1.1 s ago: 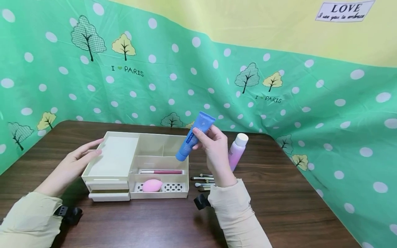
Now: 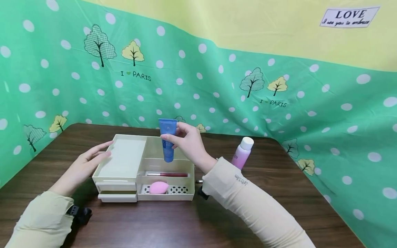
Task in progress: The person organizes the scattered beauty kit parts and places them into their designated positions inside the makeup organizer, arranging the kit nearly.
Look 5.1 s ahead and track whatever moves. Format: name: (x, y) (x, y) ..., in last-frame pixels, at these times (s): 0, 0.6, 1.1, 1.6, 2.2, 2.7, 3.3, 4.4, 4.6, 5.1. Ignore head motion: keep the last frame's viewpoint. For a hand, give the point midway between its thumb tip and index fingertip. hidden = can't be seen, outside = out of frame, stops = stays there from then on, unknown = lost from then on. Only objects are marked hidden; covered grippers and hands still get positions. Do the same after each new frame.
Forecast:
blue cosmetic tube: (168, 141) (164, 136) (164, 140) (163, 147) stops
right hand: (170, 134) (166, 132) (167, 135) (167, 143) (167, 142) (175, 136) (189, 136) (206, 144) (207, 145) (216, 144)

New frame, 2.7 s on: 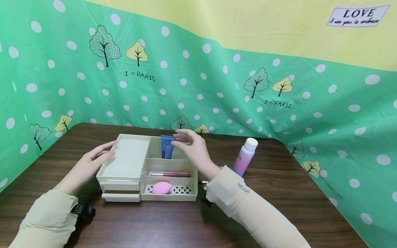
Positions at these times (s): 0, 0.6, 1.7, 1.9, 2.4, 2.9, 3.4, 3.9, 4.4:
right hand: (178, 137) (193, 137) (209, 145) (211, 146) (219, 144) (227, 144) (233, 143) (238, 142) (243, 142)

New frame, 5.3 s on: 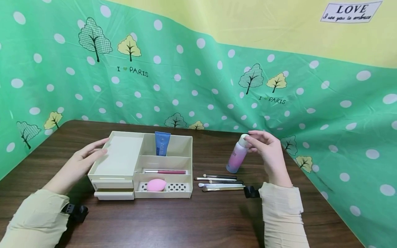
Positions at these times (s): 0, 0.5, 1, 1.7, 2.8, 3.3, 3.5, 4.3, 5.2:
pink bottle with white cap: (238, 154) (238, 154) (238, 154) (238, 152) (237, 150) (236, 142) (235, 141) (225, 141) (212, 147)
right hand: (253, 135) (260, 135) (257, 138) (249, 144) (245, 142) (244, 136) (244, 135) (234, 135) (219, 142)

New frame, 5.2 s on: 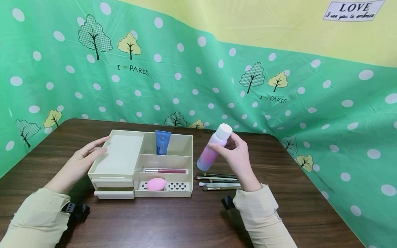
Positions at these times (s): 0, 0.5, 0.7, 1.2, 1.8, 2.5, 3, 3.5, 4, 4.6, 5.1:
pink bottle with white cap: (214, 147) (208, 151) (206, 152) (207, 151) (210, 148) (212, 143) (207, 137) (197, 134) (190, 132) (187, 138) (186, 142)
right hand: (220, 141) (213, 145) (211, 146) (211, 146) (215, 142) (217, 138) (212, 131) (201, 127) (194, 124) (191, 132) (188, 138)

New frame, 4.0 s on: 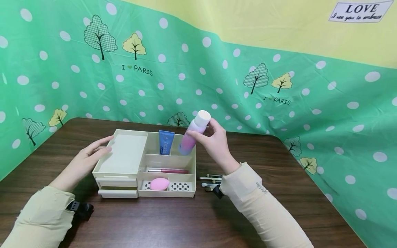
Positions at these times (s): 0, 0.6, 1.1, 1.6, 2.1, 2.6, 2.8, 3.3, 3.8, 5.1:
pink bottle with white cap: (194, 133) (191, 138) (189, 143) stops
right hand: (198, 125) (195, 132) (192, 139) (192, 140) (193, 137) (201, 136) (205, 138) (210, 150) (212, 154) (211, 167)

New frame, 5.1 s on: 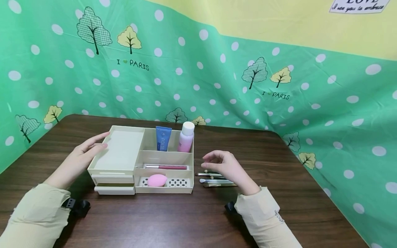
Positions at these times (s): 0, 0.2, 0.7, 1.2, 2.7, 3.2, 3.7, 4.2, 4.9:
black makeup brush with beige tip: (223, 177) (223, 177) (223, 177) (223, 177) (220, 177) (220, 176) (217, 165) (206, 162) (179, 152)
right hand: (209, 163) (210, 166) (214, 168) (219, 173) (218, 174) (219, 174) (218, 164) (210, 154) (186, 135)

